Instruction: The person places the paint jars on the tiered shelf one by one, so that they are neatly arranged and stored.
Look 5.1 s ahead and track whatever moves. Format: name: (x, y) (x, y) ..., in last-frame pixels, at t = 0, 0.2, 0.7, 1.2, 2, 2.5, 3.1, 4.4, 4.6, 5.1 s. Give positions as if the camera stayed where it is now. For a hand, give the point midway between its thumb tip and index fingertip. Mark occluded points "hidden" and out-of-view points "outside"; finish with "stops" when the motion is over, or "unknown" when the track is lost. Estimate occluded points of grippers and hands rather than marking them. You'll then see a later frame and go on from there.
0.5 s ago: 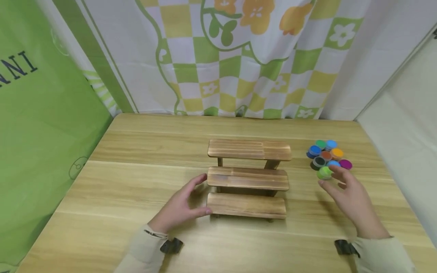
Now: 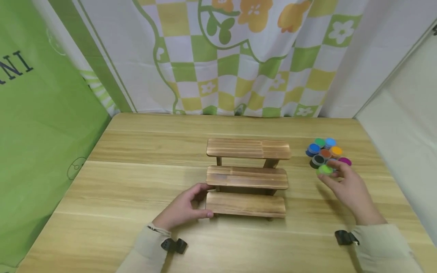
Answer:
three-tier wooden shelf: (247, 178) (247, 178) (247, 178) (247, 178) (248, 177) (248, 177) (248, 175) (249, 167) stops
lime green paint jar: (324, 171) (324, 172) (323, 173) (320, 174) (317, 173) (313, 163) (309, 150) (251, 137) (245, 135) (230, 134)
left hand: (216, 199) (216, 202) (217, 202) (218, 202) (219, 200) (219, 200) (220, 197) (221, 188) stops
right hand: (324, 167) (323, 167) (324, 169) (321, 173) (319, 170) (314, 162) (310, 150) (254, 136) (247, 134) (232, 133)

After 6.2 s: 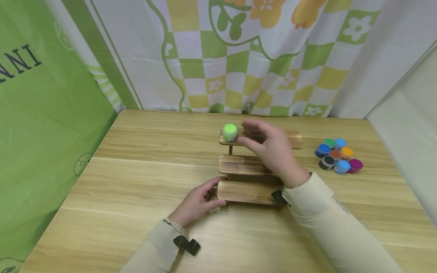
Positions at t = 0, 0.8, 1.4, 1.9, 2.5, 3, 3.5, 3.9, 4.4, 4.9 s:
right hand: (243, 133) (280, 143) (295, 148) (312, 143) (332, 141) (341, 142) (352, 142) (355, 146) (359, 151) (356, 157)

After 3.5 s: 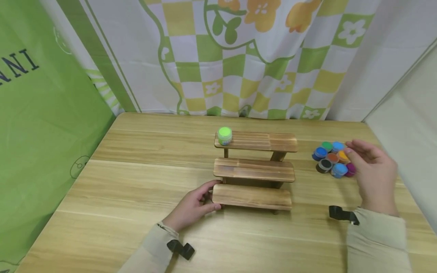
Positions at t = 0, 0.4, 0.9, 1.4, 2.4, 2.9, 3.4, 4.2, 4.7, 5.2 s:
magenta paint jar: (350, 170) (350, 170) (350, 170) (352, 169) (358, 163) (360, 156) (351, 148) (319, 147) (310, 146) (302, 146)
right hand: (348, 145) (351, 149) (356, 154) (354, 160) (360, 157) (363, 149) (353, 142) (321, 144) (315, 144) (306, 144)

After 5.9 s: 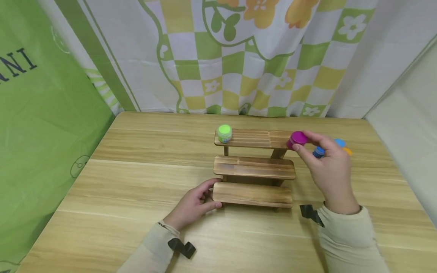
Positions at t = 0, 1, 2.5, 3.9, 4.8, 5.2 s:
magenta paint jar: (297, 140) (287, 138) (262, 134) (258, 133) stops
right hand: (300, 139) (288, 138) (264, 134) (260, 133) (265, 137) (271, 141)

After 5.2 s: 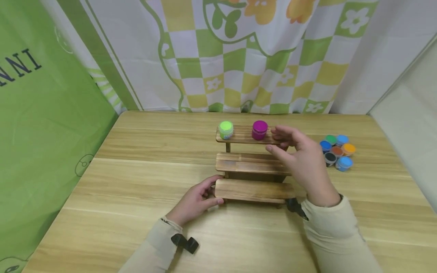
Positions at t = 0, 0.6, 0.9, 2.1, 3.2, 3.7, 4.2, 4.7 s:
right hand: (273, 138) (298, 135) (306, 137) (333, 143) (349, 148) (348, 152) (349, 152) (348, 156)

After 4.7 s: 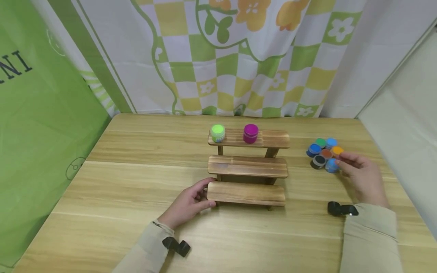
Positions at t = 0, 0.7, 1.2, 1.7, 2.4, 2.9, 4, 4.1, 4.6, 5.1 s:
light blue paint jar: (332, 165) (333, 165) (337, 162) (334, 147) (313, 141) (300, 140) (281, 131) stops
right hand: (336, 158) (332, 163) (337, 159) (335, 144) (314, 139) (304, 139) (290, 137) (289, 137) (290, 138) (300, 137)

